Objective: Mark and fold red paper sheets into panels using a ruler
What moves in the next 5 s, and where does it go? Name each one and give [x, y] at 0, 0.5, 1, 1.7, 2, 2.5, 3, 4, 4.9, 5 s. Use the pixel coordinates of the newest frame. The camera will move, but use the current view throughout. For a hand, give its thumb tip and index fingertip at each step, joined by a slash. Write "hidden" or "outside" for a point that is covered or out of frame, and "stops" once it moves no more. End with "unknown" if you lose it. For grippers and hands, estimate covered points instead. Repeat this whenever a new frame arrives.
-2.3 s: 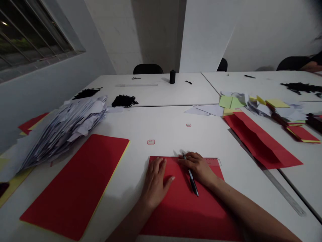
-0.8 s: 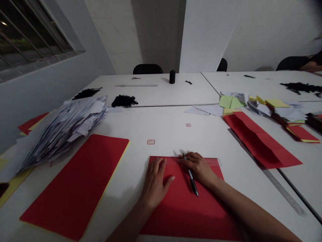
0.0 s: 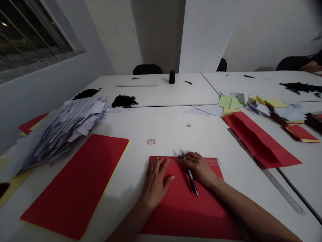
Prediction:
clear plastic ruler: [184, 161] [184, 161] [183, 160] [184, 161] [184, 161] [184, 162] [184, 162] [184, 162] [199, 163] [200, 163]
black pen: [190, 175] [190, 175] [190, 174] [190, 174] [191, 174] [180, 144] [180, 146] [183, 141] [207, 177] [207, 177]
right hand: [185, 164]/[177, 162] [185, 163]/[178, 162] [184, 162]/[178, 161] [185, 163]/[178, 162] [183, 164]/[179, 161] [166, 149]/[169, 150] [168, 151]/[175, 153] [171, 143]/[176, 147] [197, 169]/[188, 166] [197, 169]/[188, 166]

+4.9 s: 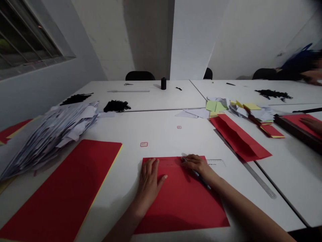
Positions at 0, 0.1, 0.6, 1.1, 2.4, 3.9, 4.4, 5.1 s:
black pen: [197, 174] [197, 174] [202, 171] [200, 172] [197, 173] [197, 173] [198, 170] [185, 147]
left hand: [163, 174]/[160, 160] [163, 174]/[161, 161] [163, 176]/[167, 164] [174, 181]/[174, 165] [174, 180]/[170, 164] [174, 179]/[171, 164] [175, 179]/[174, 165] [175, 179]/[173, 165]
right hand: [188, 167]/[180, 165] [188, 167]/[180, 165] [192, 163]/[184, 162] [191, 166]/[182, 164] [188, 166]/[180, 163] [188, 166]/[180, 163] [189, 164]/[181, 161] [174, 153]/[181, 155]

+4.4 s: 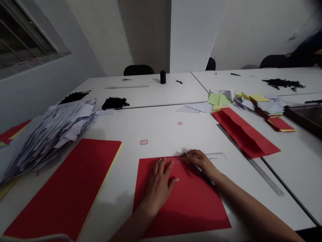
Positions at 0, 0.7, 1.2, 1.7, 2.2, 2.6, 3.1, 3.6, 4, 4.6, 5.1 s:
clear plastic ruler: [192, 159] [191, 158] [191, 158] [191, 158] [191, 158] [197, 160] [207, 158] stops
black pen: [199, 169] [186, 144] [186, 145] [186, 145] [197, 154] [204, 171] [210, 168] [213, 165] stops
left hand: [175, 177]/[174, 163] [175, 177]/[173, 163] [175, 177]/[173, 162] [175, 177]/[173, 162] [175, 177]/[173, 163] [175, 177]/[168, 161] [178, 178]/[176, 161] [188, 179]/[183, 162] stops
right hand: [190, 162]/[181, 160] [174, 151]/[181, 153] [175, 151]/[182, 152] [176, 151]/[181, 152] [182, 151]/[179, 148] [194, 165]/[186, 165] [197, 162]/[192, 162] [201, 160]/[195, 158] stops

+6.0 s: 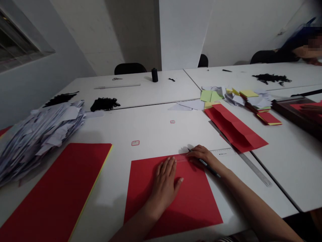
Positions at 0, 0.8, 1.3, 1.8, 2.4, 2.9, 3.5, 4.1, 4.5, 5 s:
red paper sheet: [168, 191] [168, 191] [168, 191] [168, 191] [168, 191] [168, 191] [167, 192] [153, 192] [151, 187] [166, 192]
clear plastic ruler: [199, 156] [199, 155] [199, 155] [199, 155] [199, 155] [199, 155] [199, 155] [194, 150] [190, 140] [178, 144]
black pen: [204, 163] [204, 161] [212, 145] [196, 140] [196, 140] [198, 139] [206, 164] [199, 162] [185, 143] [176, 157]
left hand: [180, 178]/[177, 161] [181, 178]/[178, 161] [180, 178]/[177, 161] [180, 177]/[177, 160] [180, 177]/[178, 160] [180, 178]/[177, 161] [180, 178]/[178, 162] [165, 181]/[163, 164] [157, 171]/[151, 159] [161, 177]/[155, 170]
right hand: [192, 159]/[186, 157] [192, 159]/[188, 154] [195, 145]/[192, 147] [185, 146]/[191, 149] [185, 147]/[190, 150] [186, 145]/[191, 148] [200, 158]/[191, 155] [196, 154]/[189, 150] [188, 141]/[184, 136] [177, 149]/[172, 149]

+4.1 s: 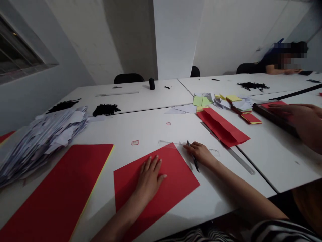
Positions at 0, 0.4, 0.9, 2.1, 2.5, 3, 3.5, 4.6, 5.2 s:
red paper sheet: [152, 183] [150, 179] [163, 182] [160, 172] stops
clear plastic ruler: [188, 147] [184, 138] [174, 142] [167, 145] [166, 144] [166, 144] stops
black pen: [193, 157] [180, 141] [172, 154] [172, 155] [172, 154] [172, 154] [172, 153] [176, 126] [161, 134]
left hand: [163, 174]/[161, 160] [155, 166]/[150, 156] [159, 171]/[154, 166] [160, 158]/[153, 148] stops
right hand: [190, 150]/[184, 147] [182, 139]/[179, 135] [173, 147]/[169, 147] [170, 149]/[163, 148] [170, 148]/[162, 147] [170, 149]/[162, 147] [170, 148]/[162, 146] [165, 128]/[167, 130] [153, 140]/[157, 141]

